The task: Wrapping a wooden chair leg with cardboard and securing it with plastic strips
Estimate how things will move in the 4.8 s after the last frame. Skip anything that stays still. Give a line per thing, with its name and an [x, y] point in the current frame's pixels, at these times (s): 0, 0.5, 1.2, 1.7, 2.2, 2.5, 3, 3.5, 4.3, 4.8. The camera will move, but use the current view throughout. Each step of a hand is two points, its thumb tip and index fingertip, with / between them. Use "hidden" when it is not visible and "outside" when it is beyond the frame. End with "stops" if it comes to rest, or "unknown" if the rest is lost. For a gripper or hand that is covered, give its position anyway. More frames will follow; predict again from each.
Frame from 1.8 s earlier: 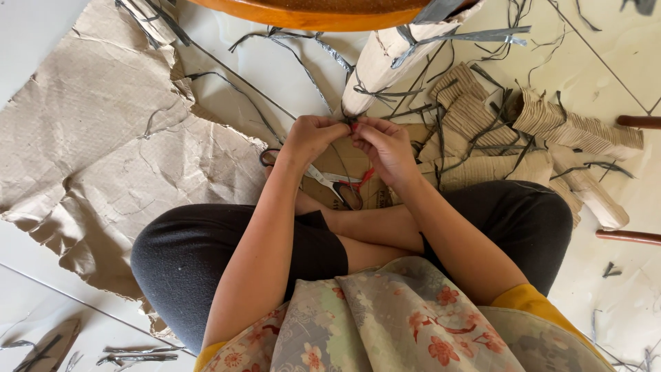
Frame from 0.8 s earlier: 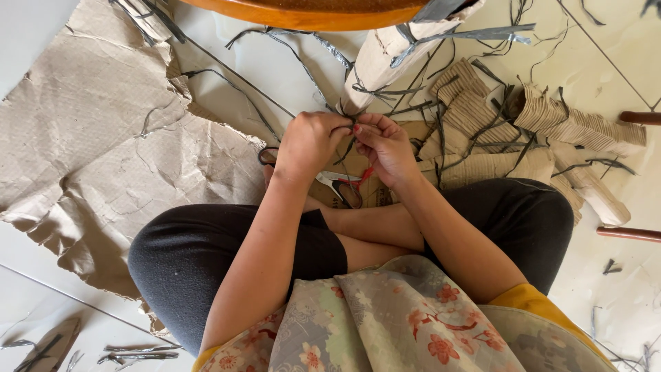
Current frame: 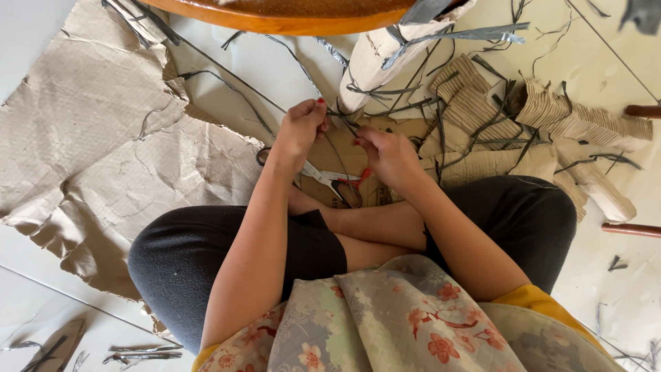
dark gray plastic strip: hidden hidden [394, 138] [432, 126] [422, 128] [464, 125] [425, 129] [368, 132] [360, 143] hidden
left hand: [320, 104]/[330, 116] [318, 103]/[326, 115] [350, 166]/[345, 163] [358, 165]/[357, 161] [399, 160]/[401, 153] [367, 193]/[362, 199] [410, 159]/[408, 171] [341, 133]/[346, 122] [339, 136]/[338, 122] [364, 128]/[342, 85]
right hand: [363, 136]/[355, 136] [384, 115]/[378, 115] [407, 149]/[411, 147] [433, 122]/[434, 127] [435, 124]/[432, 117] [472, 114]/[474, 88] [417, 141]/[415, 108] [384, 141]/[388, 135] [380, 157]/[390, 152] [380, 102]/[408, 64]

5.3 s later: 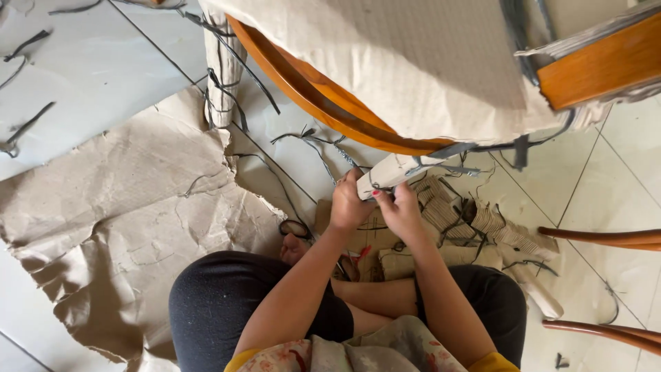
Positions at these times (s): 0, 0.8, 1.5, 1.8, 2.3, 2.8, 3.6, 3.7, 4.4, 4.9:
wooden chair partly wrapped in cardboard: [413, 77] [358, 31] [325, 23] [332, 29] [317, 61] [252, 77] [228, 87] [223, 83] [303, 76] [346, 84]
left hand: [378, 198]/[363, 183] [307, 198]/[300, 184] [245, 188]/[244, 186] [239, 188]/[237, 183] [218, 179]/[228, 172] [335, 237]/[311, 218] [400, 204]/[416, 209] [413, 217]/[426, 223] [319, 297]/[278, 327] [250, 215]/[188, 199]
right hand: [373, 189]/[382, 176] [293, 196]/[316, 190] [234, 189]/[265, 181] [228, 193]/[261, 187] [218, 195]/[253, 200] [368, 216]/[368, 205] [359, 164]/[370, 156] [360, 172]/[372, 165] [368, 208]/[385, 188] [361, 194]/[378, 203]

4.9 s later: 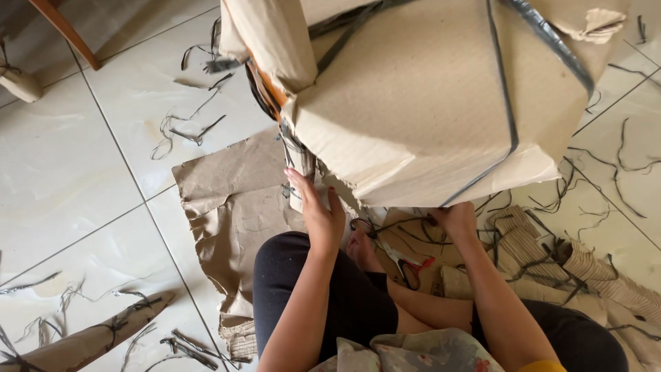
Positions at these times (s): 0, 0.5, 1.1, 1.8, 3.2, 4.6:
wooden chair partly wrapped in cardboard: [413, 98] [377, 84] [391, 82] [400, 90] [290, 115] [290, 115]
dark gray plastic strip: [403, 224] [403, 224] [403, 224] hidden [542, 310] [590, 255]
left hand: [327, 191]/[289, 169] [314, 181]/[294, 155] [314, 177]/[276, 143] [311, 178]/[274, 142] [425, 277]/[429, 267] [516, 242]/[499, 230]
right hand: [428, 205]/[444, 216] [428, 211]/[448, 209] [424, 218]/[444, 213] [403, 228]/[425, 220] [554, 270]/[549, 287] [604, 238]/[590, 242]

